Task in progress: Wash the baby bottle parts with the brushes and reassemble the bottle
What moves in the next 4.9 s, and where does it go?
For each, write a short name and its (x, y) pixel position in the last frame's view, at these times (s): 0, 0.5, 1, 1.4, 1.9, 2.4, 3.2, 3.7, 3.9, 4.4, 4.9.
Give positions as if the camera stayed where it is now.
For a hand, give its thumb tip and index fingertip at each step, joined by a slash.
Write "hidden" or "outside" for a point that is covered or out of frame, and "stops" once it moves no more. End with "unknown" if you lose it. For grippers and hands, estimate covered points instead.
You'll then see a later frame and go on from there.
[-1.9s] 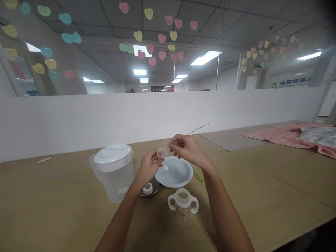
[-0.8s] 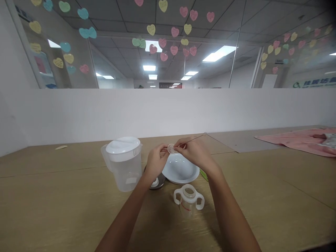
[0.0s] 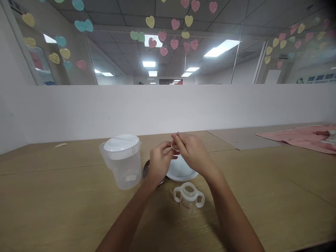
thin wire straw brush: hidden hidden (199, 134) (185, 157) (180, 165) stops
clear nipple with weighted straw: (173, 147) (172, 144) (183, 144) (163, 142) (170, 147) (175, 150) (181, 155) (178, 159) (179, 161) (185, 158) (186, 166)
left hand: (176, 148)/(179, 147) (175, 144)/(174, 143) (177, 147)/(179, 147) (162, 145)/(163, 143) (168, 150)/(169, 148) (170, 154)/(171, 150) (152, 178)/(156, 178) (153, 174)/(156, 176) stops
right hand: (173, 136)/(176, 150) (176, 131)/(172, 139) (228, 114)/(216, 126) (194, 142)/(193, 146) (186, 150)/(184, 149) (177, 158)/(175, 154) (182, 162)/(179, 161) (185, 170)/(183, 170) (185, 172)/(185, 172) (190, 172)/(188, 171) (192, 176)/(185, 171)

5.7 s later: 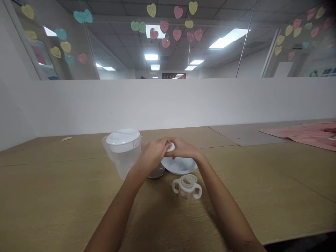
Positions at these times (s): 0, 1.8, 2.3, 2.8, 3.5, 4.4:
clear nipple with weighted straw: (171, 147) (222, 120) (242, 117) (242, 116) (195, 167) (184, 171)
white screw collar ring: (171, 147) (218, 122) (238, 119) (240, 118) (194, 170) (184, 177)
right hand: (166, 156)/(161, 149) (212, 117)/(216, 115) (223, 114)/(229, 111) (220, 114)/(227, 111) (186, 170)/(189, 165) (178, 180)/(180, 167)

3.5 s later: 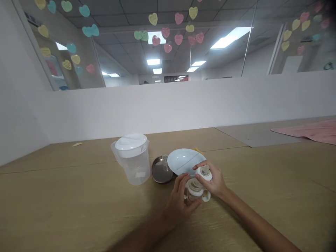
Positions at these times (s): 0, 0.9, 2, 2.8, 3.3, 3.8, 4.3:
clear nipple with weighted straw: (205, 170) (194, 175) (191, 174) stops
white screw collar ring: (205, 174) (194, 181) (191, 179) stops
baby bottle with white handles: (194, 192) (191, 192) (188, 188) stops
left hand: (200, 201)/(191, 177) (199, 199)/(189, 177) (194, 193)/(184, 180) (192, 193)/(191, 185) (193, 193)/(185, 178) (194, 192)/(183, 177) (193, 193)/(185, 173)
right hand: (196, 174)/(198, 169) (188, 185)/(189, 171) (192, 185)/(190, 174) (191, 183)/(190, 173) (196, 177)/(191, 169) (203, 183)/(199, 181) (192, 175)/(189, 172)

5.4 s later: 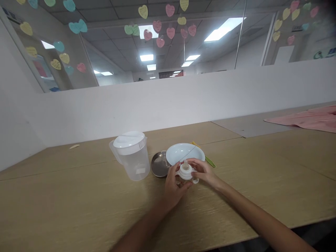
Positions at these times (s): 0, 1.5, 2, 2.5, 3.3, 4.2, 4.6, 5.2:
clear dome bottle cap: (163, 160) (163, 160) (164, 160) (163, 159) (186, 164) stops
left hand: (191, 183)/(181, 163) (163, 162)/(158, 153) (163, 164)/(165, 154) (161, 162)/(162, 157) (184, 171)/(186, 163) (187, 176)/(183, 157) (187, 173)/(182, 160) (191, 183)/(180, 163)
right hand: (190, 174)/(185, 161) (185, 177)/(184, 166) (185, 177)/(183, 166) (185, 177)/(183, 167) (185, 177)/(188, 157) (184, 177)/(187, 160) (184, 176)/(186, 158) (191, 172)/(192, 156)

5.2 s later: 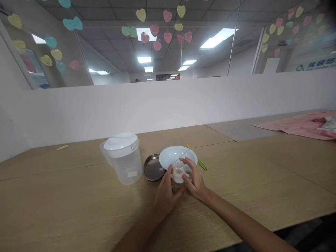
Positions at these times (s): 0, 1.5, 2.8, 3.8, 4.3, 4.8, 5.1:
clear nipple with weighted straw: (179, 169) (181, 169) (180, 169) (179, 168) (178, 165) (191, 154) (201, 149)
white screw collar ring: (179, 175) (181, 174) (180, 173) (179, 173) (179, 170) (188, 159) (197, 152)
clear dome bottle cap: (179, 169) (193, 161) (176, 162) stops
left hand: (183, 187)/(172, 166) (182, 187)/(177, 168) (186, 188)/(179, 169) (185, 189)/(177, 169) (185, 190)/(179, 170) (184, 190)/(176, 169) (183, 190)/(176, 169)
right hand: (183, 176)/(184, 159) (192, 165)/(193, 157) (179, 178)/(180, 169) (188, 170)/(183, 162) (180, 176)/(179, 165) (191, 165)/(190, 153) (199, 157)/(198, 150)

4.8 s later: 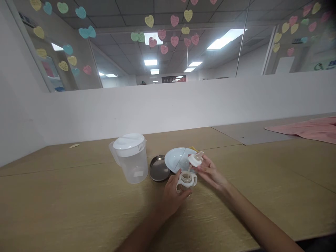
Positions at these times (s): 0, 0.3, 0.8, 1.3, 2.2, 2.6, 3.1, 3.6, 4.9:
clear nipple with weighted straw: (198, 156) (208, 151) (213, 151) (211, 153) (193, 158) (204, 157) (202, 159) (203, 160) (189, 167)
white screw collar ring: (195, 160) (204, 154) (208, 151) (206, 155) (193, 160) (200, 157) (199, 158) (201, 158) (189, 169)
left hand: (190, 192)/(181, 170) (189, 192)/(182, 170) (190, 192)/(182, 170) (190, 192)/(182, 170) (190, 192)/(182, 170) (190, 192)/(183, 170) (190, 192)/(183, 170) (190, 192)/(182, 170) (136, 161)/(112, 162)
right hand: (198, 167)/(196, 155) (206, 159)/(204, 153) (208, 154)/(208, 152) (203, 158)/(208, 154) (193, 164)/(194, 153) (198, 160)/(202, 155) (197, 161)/(203, 162) (198, 160)/(198, 155) (195, 164)/(193, 165)

